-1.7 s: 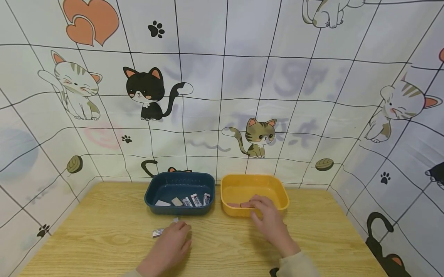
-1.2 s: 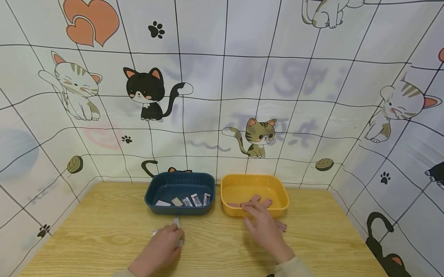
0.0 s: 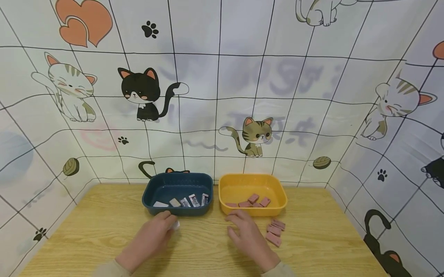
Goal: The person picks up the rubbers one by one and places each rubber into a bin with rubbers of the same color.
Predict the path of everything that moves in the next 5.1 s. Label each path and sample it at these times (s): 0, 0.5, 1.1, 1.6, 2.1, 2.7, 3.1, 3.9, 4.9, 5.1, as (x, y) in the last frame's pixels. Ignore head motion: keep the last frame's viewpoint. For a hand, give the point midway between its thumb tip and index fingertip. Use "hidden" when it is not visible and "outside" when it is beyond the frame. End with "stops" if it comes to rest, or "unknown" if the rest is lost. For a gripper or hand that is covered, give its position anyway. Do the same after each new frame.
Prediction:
white eraser: (176, 225) (175, 204) (170, 194) (169, 195) (168, 195) (169, 196) hidden hidden (163, 198) (163, 198)
left hand: (176, 227) (173, 209) (169, 197) (169, 197) (169, 196) (169, 195) (171, 195) (180, 198) (195, 204) (199, 206)
right hand: (229, 225) (225, 224) (221, 223) (217, 225) (214, 232) (217, 233) (224, 230) (257, 233) (271, 241) (271, 241)

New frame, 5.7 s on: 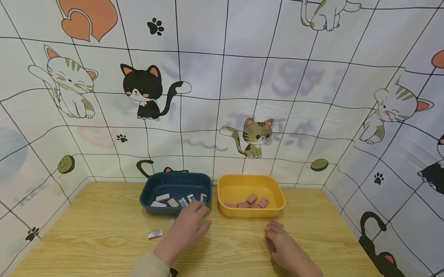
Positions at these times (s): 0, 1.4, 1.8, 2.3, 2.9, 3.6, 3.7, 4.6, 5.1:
pink eraser: hidden (255, 221) (250, 208) (244, 199) (241, 199) (238, 200) stops
left hand: (213, 216) (231, 228) (234, 230) (236, 232) (236, 232) (236, 237) (235, 238) (234, 238) (231, 234)
right hand: (269, 242) (256, 222) (252, 212) (244, 203) (242, 200) stops

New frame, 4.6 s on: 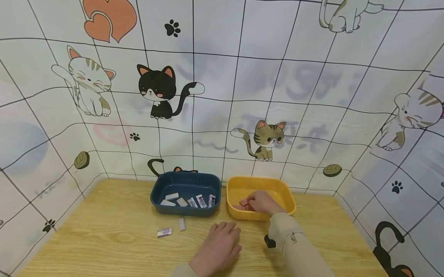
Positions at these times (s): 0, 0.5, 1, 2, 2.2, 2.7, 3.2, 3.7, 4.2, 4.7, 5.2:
white eraser: (182, 224) (182, 224) (182, 224) hidden hidden hidden hidden hidden hidden (187, 204) hidden
left hand: (243, 241) (240, 237) (228, 229) (199, 228) (194, 228) (191, 229) (186, 227) (186, 227) (185, 226) (190, 216) (190, 203)
right hand: (251, 205) (250, 203) (248, 206) (243, 217) (243, 221) (237, 228) (232, 233) (227, 235) (224, 235) (223, 234) (223, 231)

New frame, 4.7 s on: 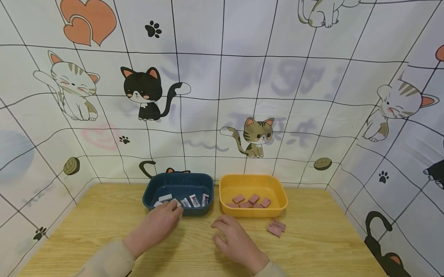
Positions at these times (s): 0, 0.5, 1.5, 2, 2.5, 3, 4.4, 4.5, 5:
white eraser: (178, 204) hidden hidden hidden hidden hidden hidden hidden (184, 194)
left hand: (182, 216) (182, 203) (187, 192) (188, 193) (190, 191) (190, 192) (199, 200) (200, 201) (207, 210)
right hand: (215, 232) (215, 229) (214, 229) (213, 229) (216, 229) (216, 229) (257, 227) (262, 228) (270, 232)

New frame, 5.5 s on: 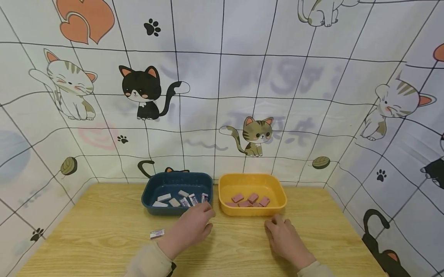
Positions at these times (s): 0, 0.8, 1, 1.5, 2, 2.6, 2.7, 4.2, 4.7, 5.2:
left hand: (215, 221) (226, 236) (227, 239) (228, 241) (229, 241) (230, 242) (230, 242) (229, 242) (225, 242) (214, 239)
right hand: (271, 231) (269, 232) (267, 229) (262, 223) (253, 211) (250, 196) (249, 193) (246, 193) (248, 192) (245, 196)

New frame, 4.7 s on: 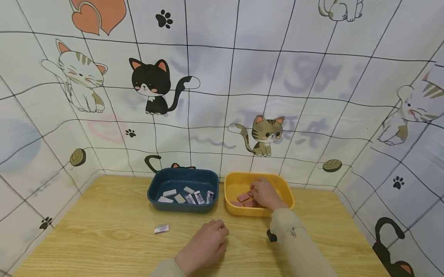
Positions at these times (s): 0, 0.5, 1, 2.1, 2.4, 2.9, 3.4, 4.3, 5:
white eraser with printed sleeve: (162, 229) (162, 229) (162, 229) (165, 228) (167, 228) (166, 227) (166, 220) (175, 192) (179, 181)
left hand: (230, 242) (219, 238) (207, 232) (174, 228) (169, 228) (168, 228) (169, 220) (177, 190) (180, 181)
right hand: (255, 192) (251, 196) (243, 204) (225, 222) (221, 225) (218, 223) (219, 220) (217, 218) (215, 219)

